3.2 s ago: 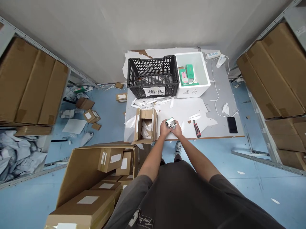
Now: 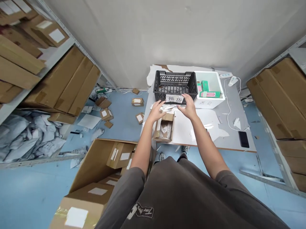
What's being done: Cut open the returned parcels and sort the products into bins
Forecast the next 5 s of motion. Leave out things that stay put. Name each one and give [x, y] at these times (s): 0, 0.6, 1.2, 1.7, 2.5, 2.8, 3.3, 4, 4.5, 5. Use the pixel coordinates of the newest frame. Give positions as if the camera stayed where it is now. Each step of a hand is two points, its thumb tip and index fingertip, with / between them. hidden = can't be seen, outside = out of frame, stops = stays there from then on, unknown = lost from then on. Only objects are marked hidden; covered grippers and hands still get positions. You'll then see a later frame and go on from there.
small opened cardboard box: [164, 128] [164, 128] [167, 127] [184, 131] outside outside [223, 175] stops
left hand: [165, 113]/[165, 102] [158, 144]/[161, 135] [156, 138]/[162, 134] [171, 133]/[180, 130] [299, 177]/outside outside [292, 166]/[303, 161] [229, 130]/[234, 120] [245, 134]/[248, 125] [250, 136]/[248, 128]
right hand: [178, 106]/[181, 94] [168, 145]/[168, 137] [174, 139]/[172, 136] unknown

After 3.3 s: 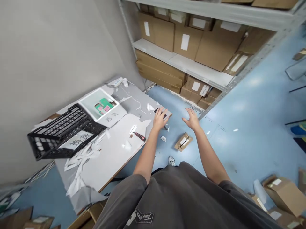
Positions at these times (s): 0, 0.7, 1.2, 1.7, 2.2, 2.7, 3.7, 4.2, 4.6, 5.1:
red and black utility knife: [140, 136] [140, 136] [140, 136] [140, 136] [140, 136] [140, 136] [151, 122] [154, 123] stops
left hand: [168, 118]/[167, 110] [115, 137]/[109, 128] [140, 122]/[135, 115] [154, 114]/[149, 110] [154, 120]/[151, 117] [153, 121]/[150, 117] [154, 124]/[148, 121] [152, 124]/[145, 123] [113, 159]/[101, 160] outside
right hand: [183, 118]/[184, 109] [140, 127]/[138, 117] [156, 115]/[155, 106] [163, 111]/[162, 106] [161, 114]/[162, 110] [161, 115]/[163, 111] [160, 115]/[162, 110] [157, 115]/[157, 109] [130, 128]/[127, 120] outside

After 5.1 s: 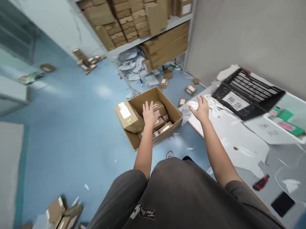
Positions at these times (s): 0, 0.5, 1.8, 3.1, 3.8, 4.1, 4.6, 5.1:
taped cardboard parcel with white labels: [128, 116] [128, 116] [142, 90] [221, 118] [222, 123] [228, 121] [238, 116] [240, 114]
left hand: [158, 111]/[152, 102] [126, 128]/[115, 124] [142, 110]/[135, 98] [205, 126]/[213, 117] [230, 110]/[232, 101] [229, 116]/[234, 105] [221, 121]/[229, 111] [226, 119]/[234, 112]
right hand: [190, 106]/[195, 96] [135, 110]/[132, 102] [148, 109]/[145, 97] [213, 132]/[224, 125] [239, 117]/[253, 113] [242, 118]/[252, 116] [231, 130]/[241, 125] [238, 126]/[248, 121]

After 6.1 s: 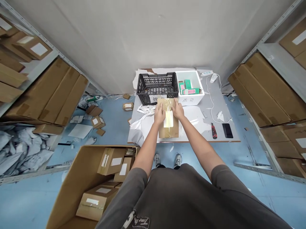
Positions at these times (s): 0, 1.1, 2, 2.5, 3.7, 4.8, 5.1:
taped cardboard parcel with white labels: [168, 118] [167, 108] [170, 113] [169, 112] [171, 119] [169, 122] [169, 122]
left hand: [165, 111]/[161, 103] [164, 124]/[162, 115] [165, 113]/[163, 107] [166, 126]/[164, 114] [170, 131]/[165, 119] [163, 140]/[155, 129] [165, 141]/[160, 129]
right hand: [172, 106]/[175, 98] [172, 123]/[172, 113] [174, 109]/[175, 104] [174, 126]/[174, 115] [174, 131]/[177, 119] [162, 141]/[158, 131] [177, 140]/[179, 128]

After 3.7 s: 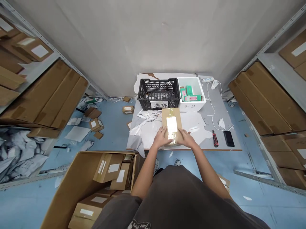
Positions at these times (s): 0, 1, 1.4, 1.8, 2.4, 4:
taped cardboard parcel with white labels: [172, 126] [170, 129] [170, 129] [169, 127] [170, 125] [163, 128]
left hand: [172, 139]/[166, 126] [164, 147]/[156, 135] [166, 149]/[160, 135] [166, 145]/[158, 134] [166, 144]/[161, 134] [159, 147]/[151, 135]
right hand: [176, 139]/[178, 127] [163, 149]/[159, 138] [179, 147]/[180, 135] [179, 144]/[179, 134] [168, 146]/[163, 141] [164, 144]/[162, 134]

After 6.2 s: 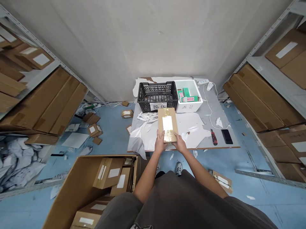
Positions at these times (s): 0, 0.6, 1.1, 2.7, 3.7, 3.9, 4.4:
red and black utility knife: [214, 137] [214, 137] [214, 137] [166, 111] [161, 117] stops
left hand: [167, 144]/[164, 131] [166, 144]/[163, 131] [168, 142]/[162, 129] [163, 130]/[161, 123] [166, 128]/[155, 116] stops
right hand: [173, 143]/[174, 132] [175, 144]/[176, 132] [206, 143]/[212, 135] [165, 114]/[166, 109] [163, 119]/[161, 114] stops

